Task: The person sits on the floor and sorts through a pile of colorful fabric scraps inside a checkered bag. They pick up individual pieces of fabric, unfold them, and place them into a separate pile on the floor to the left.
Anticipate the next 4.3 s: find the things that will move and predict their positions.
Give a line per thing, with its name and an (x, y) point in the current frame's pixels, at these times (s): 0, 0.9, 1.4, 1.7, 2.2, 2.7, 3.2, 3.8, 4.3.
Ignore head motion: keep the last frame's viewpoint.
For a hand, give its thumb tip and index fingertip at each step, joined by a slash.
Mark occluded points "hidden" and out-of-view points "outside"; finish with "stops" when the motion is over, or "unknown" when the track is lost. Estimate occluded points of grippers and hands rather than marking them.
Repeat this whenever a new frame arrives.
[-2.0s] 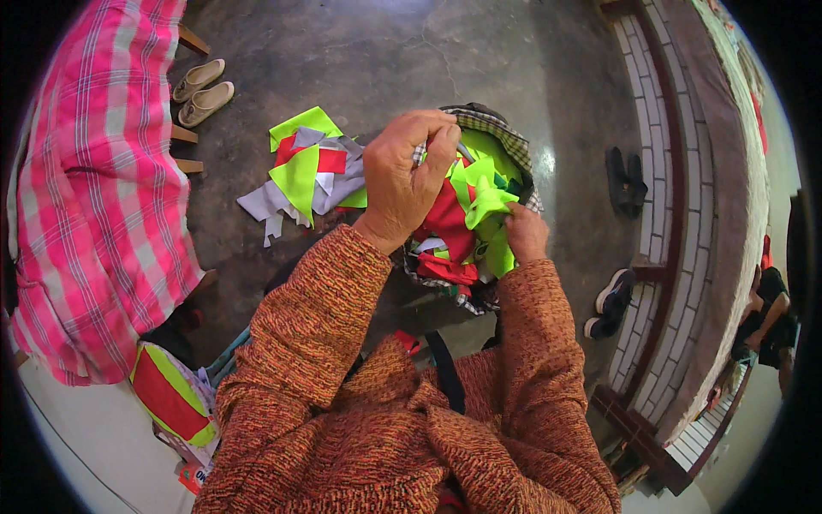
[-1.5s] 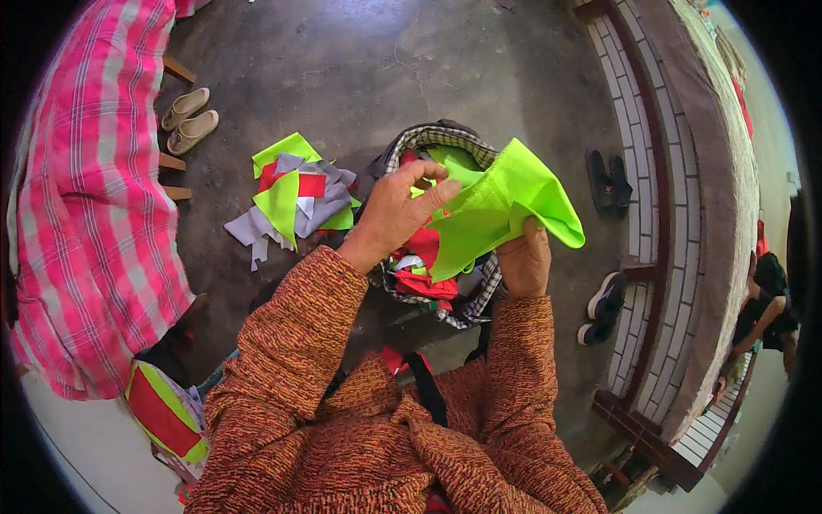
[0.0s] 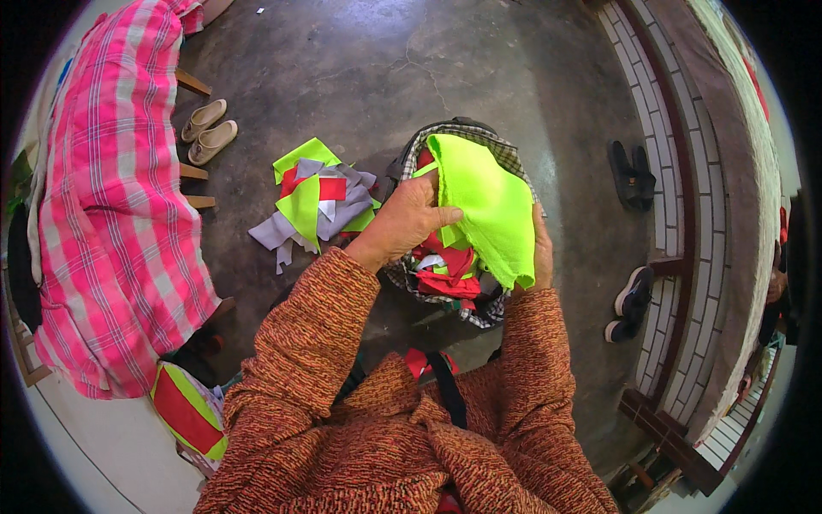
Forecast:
neon green fabric bunch: (485, 206) (481, 215) (475, 185) (484, 207) (310, 196) stops
neon green fabric bunch with a red scrap: hidden hidden hidden hidden hidden hidden (471, 210) (485, 217) (519, 190)
left hand: (466, 211)/(476, 177) (442, 203)/(457, 175) (456, 230)/(477, 210) (468, 240)/(478, 219) (367, 135)/(371, 123) (371, 131)/(377, 126) (378, 141)/(384, 133) (389, 150)/(398, 142) (458, 202)/(458, 201)
right hand: (538, 205)/(507, 193) (508, 225)/(502, 190) (485, 215)/(477, 195) (492, 211)/(493, 195) (375, 210)/(378, 186) (522, 283)/(519, 269) (482, 273)/(491, 230) (496, 235)/(504, 221) (551, 217)/(537, 193)

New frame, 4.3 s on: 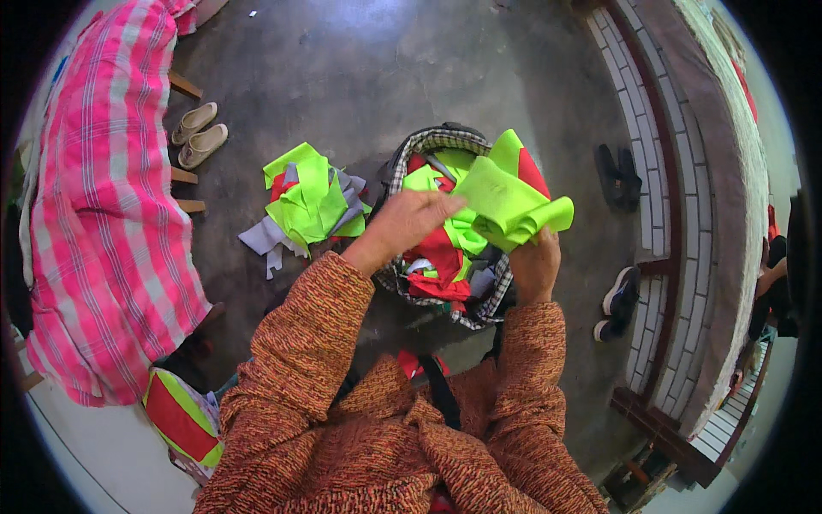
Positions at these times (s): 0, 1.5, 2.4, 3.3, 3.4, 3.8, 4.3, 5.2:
neon green fabric bunch with a red scrap: (511, 195) (420, 166) (456, 209) (457, 209) (455, 208) (461, 198) (343, 173) (305, 192)
left hand: (455, 207)/(453, 207) (361, 134)/(378, 112) (422, 163)/(448, 157) (423, 174)/(442, 165) (445, 189)/(460, 173) (460, 201)/(453, 185) (434, 192)/(411, 156) (378, 145)/(365, 123)
right hand: (541, 221)/(528, 198) (522, 212)/(522, 196) (501, 218)/(503, 199) (500, 230)/(507, 194) (470, 234)/(480, 192) (479, 226)/(482, 204) (356, 191)/(359, 174) (493, 230)/(497, 214)

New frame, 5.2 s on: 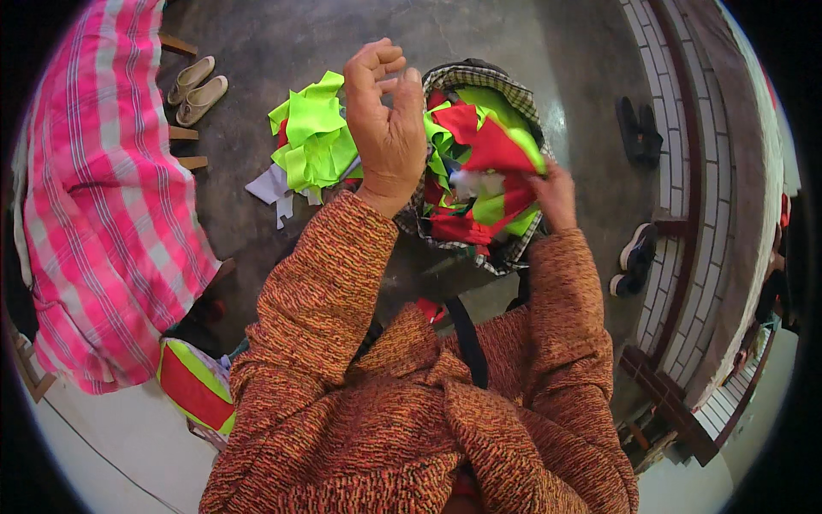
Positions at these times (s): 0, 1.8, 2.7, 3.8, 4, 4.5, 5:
red and neon green fabric bunch: (502, 154) (583, 147) (529, 134) (517, 139) (515, 134) (363, 123) (329, 134)
white fabric scrap: (473, 184) (508, 145) (489, 136) (439, 146) hidden hidden hidden
left hand: (410, 73)/(395, 49) (478, 127)/(486, 135) (488, 131)/(505, 142) (521, 151)/(518, 131) (507, 153)/(497, 125) (477, 106)/(471, 76) (427, 74)/(421, 55)
right hand: (524, 175)/(527, 158) (598, 160)/(607, 145) (518, 179)/(525, 156) (528, 169)/(535, 134) (516, 164)/(527, 137) (388, 137)/(399, 112) (478, 193)/(494, 178)

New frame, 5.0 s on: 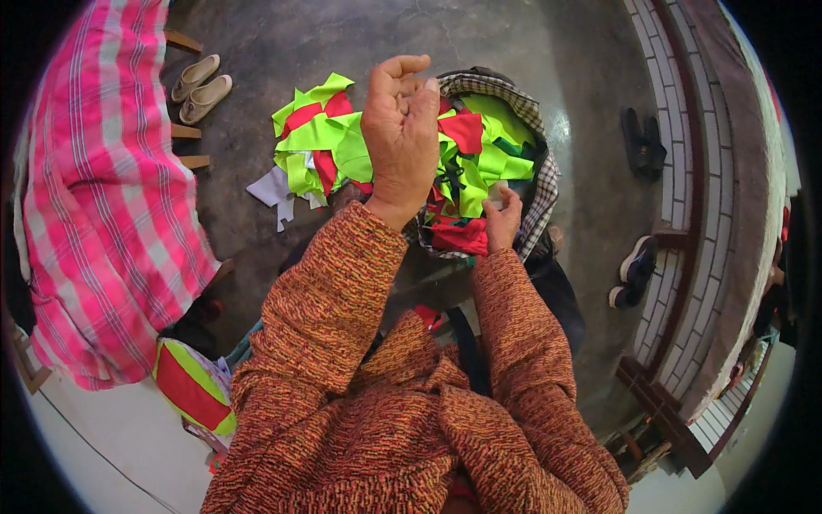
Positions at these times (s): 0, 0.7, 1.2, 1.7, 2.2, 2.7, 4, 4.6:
dark navy and red fabric bunch: hidden (460, 230) (469, 229) (495, 176) (533, 160) (528, 187) (524, 156) (525, 151)
left hand: (430, 85)/(425, 65) (437, 80)/(434, 65) (435, 81)/(438, 70) (442, 90)/(447, 81) (497, 140)/(481, 121) (533, 185)/(516, 149) (511, 156)/(498, 120) (511, 178)/(504, 161)
right hand: (481, 204)/(499, 189) (456, 252)/(462, 216) (472, 235)/(476, 221) (521, 183)/(520, 173) (577, 177)/(555, 160) (578, 172)/(551, 146) (571, 169)/(558, 160) (515, 166)/(532, 153)

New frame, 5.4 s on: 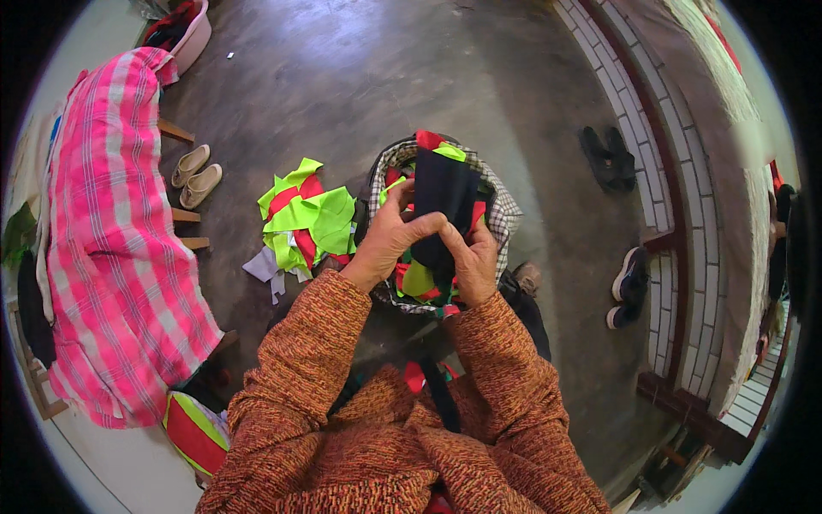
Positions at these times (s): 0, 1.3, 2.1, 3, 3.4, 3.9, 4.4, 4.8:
dark navy and red fabric bunch: (443, 206) (483, 225) (454, 213) (445, 200) (449, 201) (452, 209) (329, 174) (282, 221)
left hand: (439, 214)/(425, 186) (421, 226)/(412, 189) (423, 235)/(433, 231) (395, 195)/(397, 170) (380, 181)/(380, 159) (456, 238)/(441, 182) (310, 180)/(305, 156) (263, 195)/(240, 183)
right hand: (441, 227)/(449, 203) (517, 206)/(505, 193) (499, 208)/(490, 189) (513, 206)/(519, 188) (535, 205)/(511, 186) (484, 219)/(463, 191) (497, 205)/(487, 194) (487, 209)/(485, 197)

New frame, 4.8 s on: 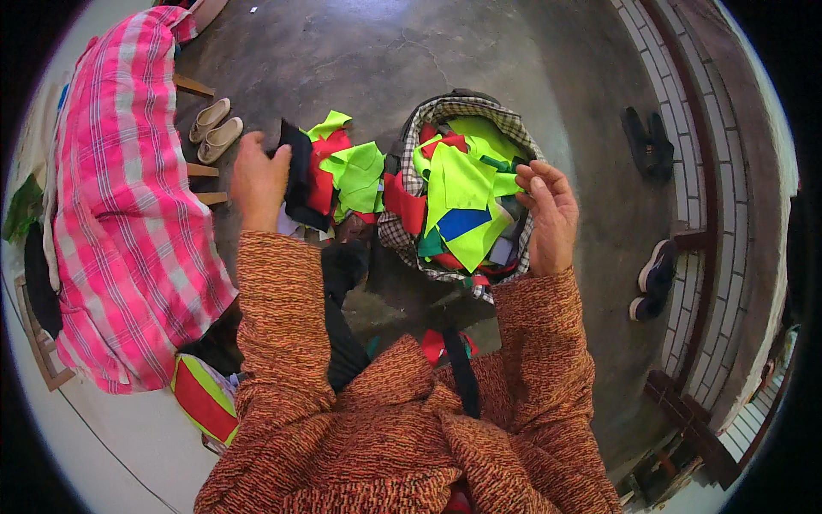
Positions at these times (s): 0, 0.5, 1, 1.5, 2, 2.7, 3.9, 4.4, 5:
green fabric bunch with a gray insole: (462, 206) (462, 206) (462, 194) (496, 190) (520, 202) (510, 190) (435, 202) (523, 201) (535, 211)
left hand: (287, 146)/(262, 133) (366, 126)/(362, 117) (364, 130)/(361, 123) (383, 130)/(378, 120) (463, 172)/(461, 154) (445, 175)/(452, 155) (386, 158)/(377, 137) (440, 182)/(439, 160) (479, 168)/(492, 141)
right hand: (537, 178)/(534, 164) (477, 194)/(493, 178) (442, 214)/(472, 177) (508, 196)/(513, 170) (554, 199)/(551, 173) (529, 194)/(538, 171) (441, 224)/(438, 203) (535, 216)/(531, 186) (547, 228)/(534, 190)

